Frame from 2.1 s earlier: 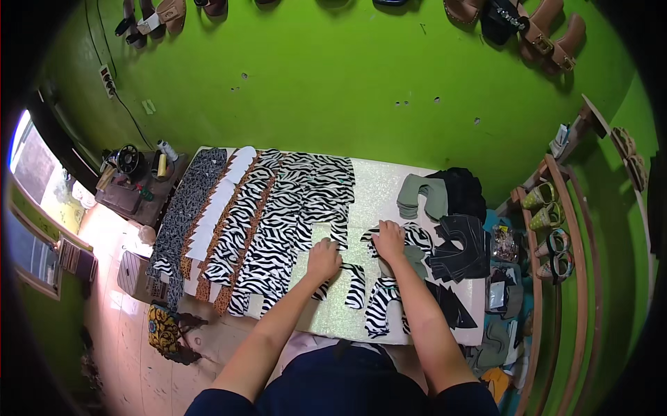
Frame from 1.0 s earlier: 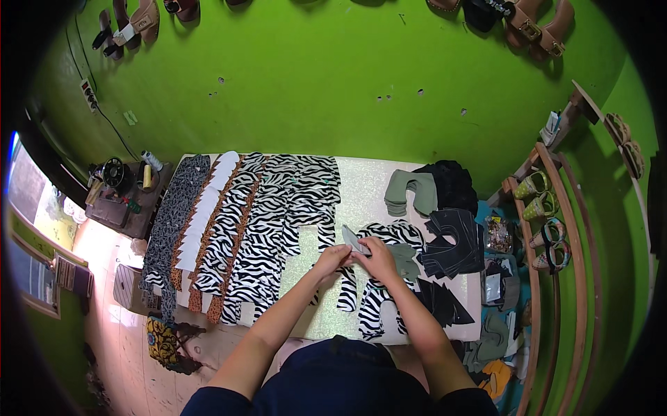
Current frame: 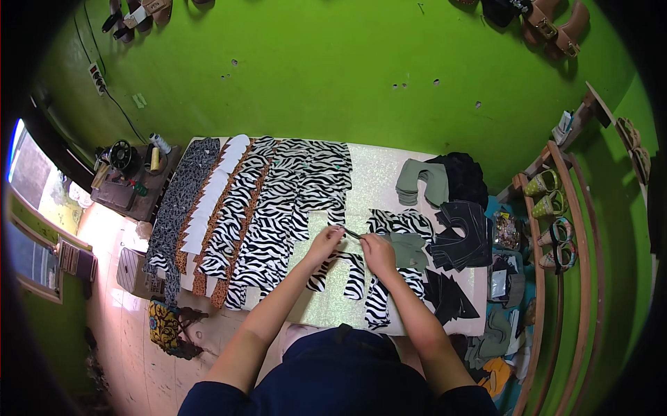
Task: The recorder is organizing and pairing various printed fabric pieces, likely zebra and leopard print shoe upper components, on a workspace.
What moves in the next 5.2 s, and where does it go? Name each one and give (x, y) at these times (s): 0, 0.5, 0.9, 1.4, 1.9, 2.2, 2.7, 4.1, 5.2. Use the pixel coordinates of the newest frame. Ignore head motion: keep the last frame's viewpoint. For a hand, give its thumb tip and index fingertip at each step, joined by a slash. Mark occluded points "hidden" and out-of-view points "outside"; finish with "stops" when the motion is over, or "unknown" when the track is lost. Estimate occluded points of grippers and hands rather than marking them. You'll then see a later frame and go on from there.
U-shaped zebra-print fabric piece: (348, 259) (342, 259) (340, 260) (340, 260) (337, 258) (338, 258) (340, 258) (315, 217) (319, 215)
small zebra-print fabric piece: (351, 234) (340, 255) (340, 257) (340, 258) (336, 258) (337, 256) (340, 257) (315, 215) (319, 212)
left hand: (342, 230)/(341, 230) (327, 257)/(324, 254) (327, 260)/(323, 257) (326, 260)/(324, 254) (324, 261)/(319, 240) (324, 260)/(323, 244) (320, 259)/(323, 248) (295, 221)/(293, 212) (387, 298)/(383, 274)
right hand: (358, 243)/(360, 237) (353, 260)/(357, 260) (353, 262)/(357, 262) (352, 264)/(357, 262) (333, 285)/(341, 260) (345, 284)/(356, 260) (346, 283)/(357, 259) (332, 225)/(337, 215) (407, 290)/(407, 283)

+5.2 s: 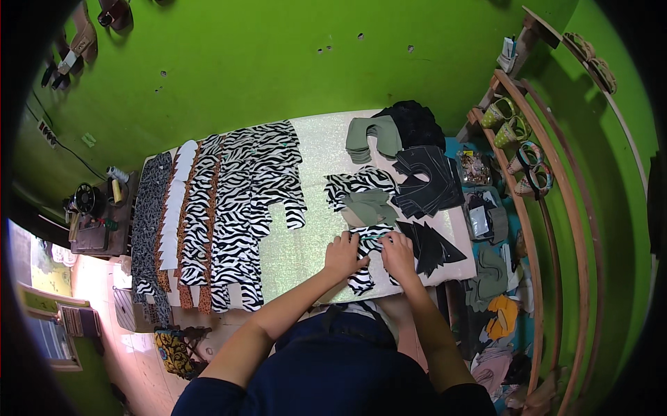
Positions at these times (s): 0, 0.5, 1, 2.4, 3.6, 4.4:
U-shaped zebra-print fabric piece: (372, 238) (365, 236) (308, 230) (301, 238) (299, 242) (305, 241)
left hand: (366, 260)/(355, 237) (357, 247)/(350, 223) (305, 242)/(295, 222) (289, 228)/(295, 235) (284, 248)/(281, 246) (291, 248)/(292, 241)
right hand: (384, 247)/(381, 240) (378, 239)/(376, 229) (320, 231)/(318, 224) (315, 233)/(306, 224) (312, 244)/(312, 234) (325, 245)/(323, 238)

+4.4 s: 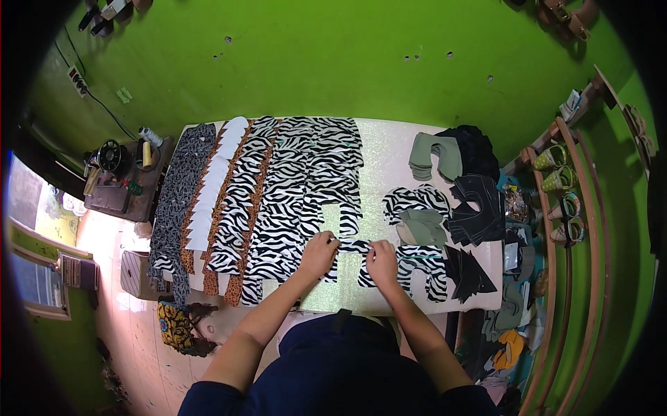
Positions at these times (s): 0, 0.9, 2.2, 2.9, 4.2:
U-shaped zebra-print fabric piece: (353, 248) (335, 231) (332, 209) stops
small zebra-print fabric piece: (353, 245) (335, 226) (332, 206) stops
U-shaped zebra-print fabric piece: (420, 258) (420, 258) (406, 256) (411, 255) (364, 253)
left hand: (336, 251)/(338, 244) (321, 234)/(318, 223) (396, 268)/(392, 260) (401, 269)/(395, 250) (381, 225)/(378, 215)
right hand: (370, 254)/(369, 247) (352, 232)/(354, 221) (414, 265)/(411, 260) (420, 265)/(421, 253) (419, 203)/(420, 194)

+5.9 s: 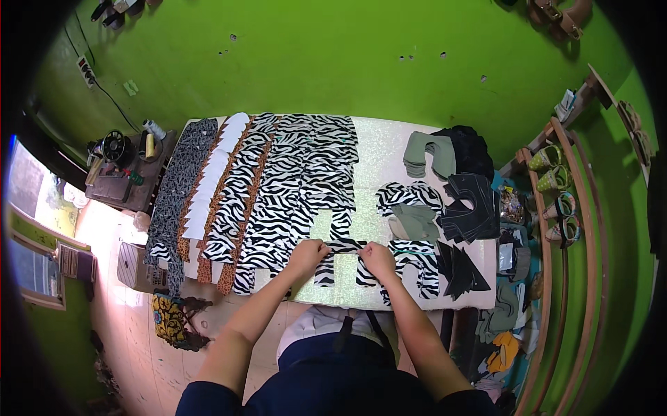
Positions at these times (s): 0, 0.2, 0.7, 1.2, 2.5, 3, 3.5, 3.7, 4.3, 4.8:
U-shaped zebra-print fabric piece: (344, 249) (346, 249) (345, 248) (346, 249) (320, 213) (325, 211) stops
small zebra-print fabric piece: (344, 244) (346, 246) (345, 246) (346, 247) (319, 210) (325, 208) stops
U-shaped zebra-print fabric piece: (412, 253) (412, 253) (412, 253) (412, 253) (412, 253) (412, 253) (412, 253) (401, 250) (416, 252) (386, 247)
left hand: (330, 249)/(323, 252) (332, 251)/(324, 252) (332, 254)/(320, 245) (332, 254)/(325, 244) (305, 218)/(300, 208) (316, 238)/(311, 218) (359, 249)/(354, 245) (388, 258)/(382, 251) (402, 263)/(399, 254) (374, 250)/(368, 241)
right hand: (358, 251)/(366, 252) (360, 251)/(367, 254) (359, 252)/(365, 236) (362, 255)/(367, 244) (338, 219)/(344, 207) (325, 238)/(330, 221) (372, 248)/(372, 234) (411, 260)/(413, 247) (419, 262)/(422, 251) (394, 249)/(392, 240)

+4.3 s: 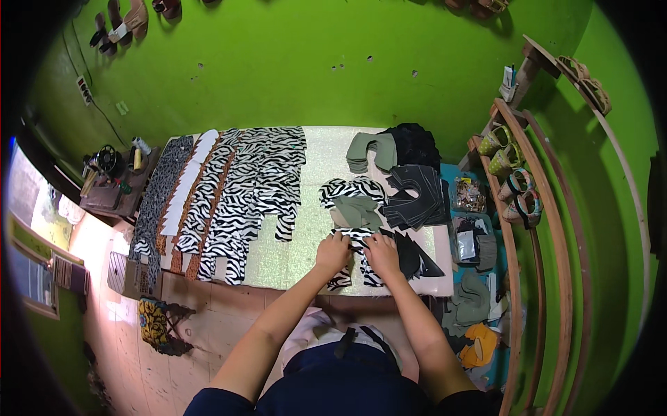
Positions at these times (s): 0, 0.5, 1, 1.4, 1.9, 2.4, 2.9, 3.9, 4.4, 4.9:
U-shaped zebra-print fabric piece: (357, 238) (325, 232) (295, 231) (306, 233) (305, 235) (305, 235) (305, 235) (305, 235) (305, 235) (298, 235)
small zebra-print fabric piece: hidden hidden hidden hidden (337, 187) (333, 181) (309, 195) (317, 194) (295, 219) (295, 229)
small zebra-print fabric piece: hidden hidden hidden hidden hidden hidden (320, 185) (332, 191) (305, 206) (304, 205)
left hand: (349, 252)/(345, 244) (317, 238)/(312, 230) (288, 237)/(283, 229) (299, 228)/(295, 219) (326, 202)/(324, 199) (328, 196)/(326, 194) (304, 202)/(305, 201) (320, 198)/(318, 198) (293, 225)/(293, 224) (286, 235)/(289, 226)
right hand: (365, 250)/(366, 240) (335, 236)/(334, 229) (303, 236)/(303, 228) (314, 226)/(317, 220) (353, 193)/(346, 188) (347, 189)/(345, 187) (311, 208)/(316, 200) (331, 204)/(333, 200) (307, 223)/(311, 211) (310, 238)/(314, 228)

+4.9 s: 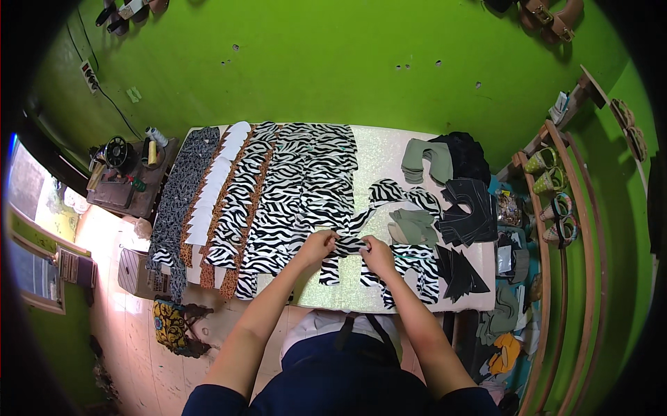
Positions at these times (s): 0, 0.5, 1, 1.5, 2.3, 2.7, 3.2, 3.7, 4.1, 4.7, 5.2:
U-shaped zebra-print fabric piece: (349, 249) (348, 248) (348, 249) (350, 258) (318, 229) (323, 223) stops
small zebra-print fabric piece: (349, 243) (348, 245) (348, 246) (350, 254) (318, 225) (323, 220) stops
U-shaped zebra-print fabric piece: (413, 257) (413, 257) (413, 257) (413, 257) (413, 257) (413, 257) (411, 258) (414, 260) (378, 251) (345, 250) (353, 253)
left hand: (335, 248)/(337, 238) (333, 247)/(337, 241) (333, 254)/(334, 239) (334, 258)/(329, 253) (297, 231)/(295, 218) (332, 240)/(334, 229) (400, 274)/(393, 258) (399, 275)/(394, 255) (367, 261)/(355, 239) (337, 261)/(328, 237) (337, 248)/(330, 229)
right hand: (360, 251)/(364, 240) (360, 254)/(363, 242) (360, 254)/(364, 242) (362, 261)/(366, 254) (335, 236)/(342, 223) (365, 245)/(365, 236) (417, 270)/(419, 259) (417, 269)/(420, 258) (385, 253)/(385, 244) (351, 249)/(353, 236) (369, 227)/(365, 217)

